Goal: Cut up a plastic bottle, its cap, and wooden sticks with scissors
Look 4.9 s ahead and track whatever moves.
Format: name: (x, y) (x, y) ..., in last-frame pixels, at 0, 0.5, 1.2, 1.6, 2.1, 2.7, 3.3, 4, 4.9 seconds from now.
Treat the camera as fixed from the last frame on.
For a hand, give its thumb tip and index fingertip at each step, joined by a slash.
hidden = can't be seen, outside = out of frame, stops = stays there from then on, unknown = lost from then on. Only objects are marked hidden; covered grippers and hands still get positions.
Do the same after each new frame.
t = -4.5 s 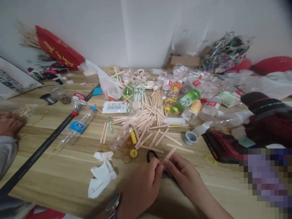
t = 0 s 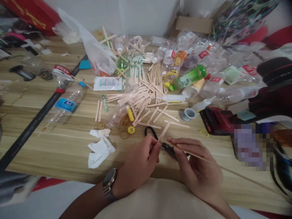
long bamboo skewer: (208, 161) (203, 165) (202, 161) (193, 149) (162, 137) (167, 147) (167, 146) (173, 154) (173, 105)
flat wooden popsicle stick: (162, 135) (163, 138) (163, 138) (156, 132) (156, 132) (167, 139) (165, 137) (160, 134) (208, 63)
left hand: (160, 143)/(157, 150) (161, 147)/(161, 154) (163, 153)/(162, 155) (155, 137)/(156, 136) (153, 139)/(154, 135) (160, 152)/(162, 140) (159, 150)/(160, 139) (152, 141)/(156, 136) (181, 100)/(184, 105)
right hand: (175, 149)/(175, 147) (178, 155)/(174, 153) (180, 151)/(183, 158) (177, 142)/(170, 145) (166, 140)/(163, 137) (169, 145)/(175, 165) (167, 145)/(169, 159) (172, 152)/(166, 159) (157, 128)/(152, 131)

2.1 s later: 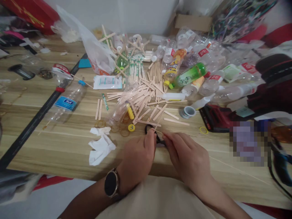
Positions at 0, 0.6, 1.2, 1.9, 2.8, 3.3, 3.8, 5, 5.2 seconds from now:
long bamboo skewer: (162, 133) (167, 142) (166, 142) (172, 149) (172, 101) (153, 148) (155, 153) (159, 160) (157, 157)
flat wooden popsicle stick: (156, 129) (166, 135) (165, 133) (160, 131) (207, 58) (159, 137) (156, 146) (158, 153) (157, 151)
left hand: (153, 136)/(154, 132) (160, 148)/(162, 136) (159, 146)/(160, 136) (152, 138)/(156, 133) (180, 95)/(183, 101) (151, 149)/(156, 150) (156, 152)/(158, 164) (160, 158)/(165, 171) (157, 156)/(163, 167)
right hand: (166, 136)/(162, 134) (169, 141)/(175, 161) (167, 141)/(169, 155) (172, 148)/(166, 155) (157, 124)/(152, 127) (167, 146)/(158, 146) (164, 157)/(157, 160) (178, 168)/(159, 155) (175, 165)/(158, 156)

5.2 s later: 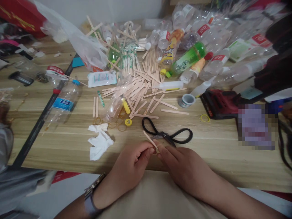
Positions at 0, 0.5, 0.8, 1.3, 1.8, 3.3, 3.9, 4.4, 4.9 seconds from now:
black-handled scissors: (166, 137) (163, 136) (169, 136) (176, 129) (188, 126) (209, 120) (188, 124) (182, 130) (171, 133)
long bamboo skewer: (153, 150) (103, 157) (100, 148) (103, 138) stops
flat wooden popsicle stick: (152, 143) (141, 132) (144, 131) (139, 124) stops
flat wooden popsicle stick: (147, 116) (147, 116) (147, 116) (147, 116) (147, 116) (175, 130) (165, 141) (167, 137) (164, 137)
left hand: (152, 148)/(158, 158) (134, 136)/(138, 139) (136, 134)/(139, 136) (141, 141)/(141, 140) (113, 149)/(117, 144) (167, 129)/(166, 134) (155, 146)/(158, 141) (155, 141)/(157, 139) (155, 142)/(158, 140)
right hand: (171, 156)/(153, 148) (164, 138)/(161, 132) (170, 138)/(173, 138) (175, 127)/(174, 130) (186, 126)/(184, 125) (200, 119)/(199, 121) (181, 121)/(181, 122) (177, 133)/(178, 131) (175, 135)/(173, 134)

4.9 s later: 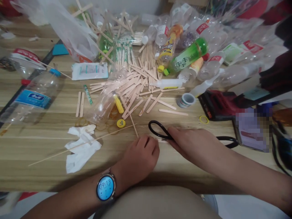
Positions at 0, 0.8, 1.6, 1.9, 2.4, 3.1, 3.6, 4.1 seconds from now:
black-handled scissors: (171, 136) (168, 136) (166, 134) (169, 133) (171, 134) (166, 134) (167, 131) (167, 131)
left hand: (152, 147)/(155, 144) (156, 154)/(157, 153) (163, 170)/(158, 171) (157, 155)/(161, 146) (156, 154)/(160, 146) (153, 149)/(157, 141) (154, 147)/(157, 138) (154, 148)/(157, 138)
right hand: (174, 138)/(170, 136) (177, 137)/(170, 137) (164, 134)/(171, 141) (170, 137)/(174, 142) (173, 138)/(176, 143) (170, 135)/(169, 136) stops

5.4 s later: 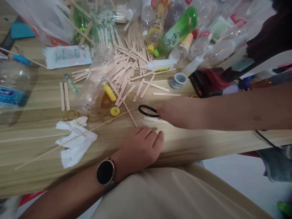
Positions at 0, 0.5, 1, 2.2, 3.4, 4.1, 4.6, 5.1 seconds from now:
black-handled scissors: (157, 114) (157, 117) (164, 115) (164, 115) (167, 117) (171, 117) (161, 121) (159, 122)
left hand: (159, 139)/(161, 134) (166, 156)/(171, 150) (156, 134)/(158, 128) (155, 134)/(158, 128) (160, 139)/(161, 135) (157, 132)/(156, 129) (160, 140)/(160, 138) (166, 155)/(169, 149)
right hand: (170, 118)/(168, 121) (165, 114)/(163, 117) (169, 117)/(168, 119) (165, 118)/(166, 120) (167, 121)/(171, 128) (169, 123)/(173, 131) (178, 122)/(168, 124) (168, 126)/(166, 128)

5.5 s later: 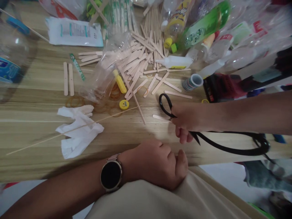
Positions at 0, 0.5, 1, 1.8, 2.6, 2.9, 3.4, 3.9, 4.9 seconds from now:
black-handled scissors: (188, 128) (187, 125) (174, 119) (202, 136) (199, 126) (193, 126) (202, 129) (189, 138) (194, 135)
flat wooden popsicle stick: (164, 119) (164, 119) (164, 119) (176, 119) (165, 110) (164, 114) (166, 116) (161, 113) (165, 114)
left hand: (179, 161)/(180, 154) (181, 163)/(181, 155) (186, 171)/(186, 160) (177, 127)/(177, 140) (170, 133)/(171, 119) (170, 136)/(172, 122) (172, 138)/(172, 123) (162, 135)/(165, 124) (169, 140)/(169, 125)
right hand: (173, 121)/(180, 135) (173, 122)/(177, 133) (168, 121)/(176, 130) (206, 130)/(189, 125) (188, 124)/(175, 130) (178, 123)/(176, 135) (185, 128)/(178, 132) (184, 130)/(175, 129) (175, 127)/(179, 141)

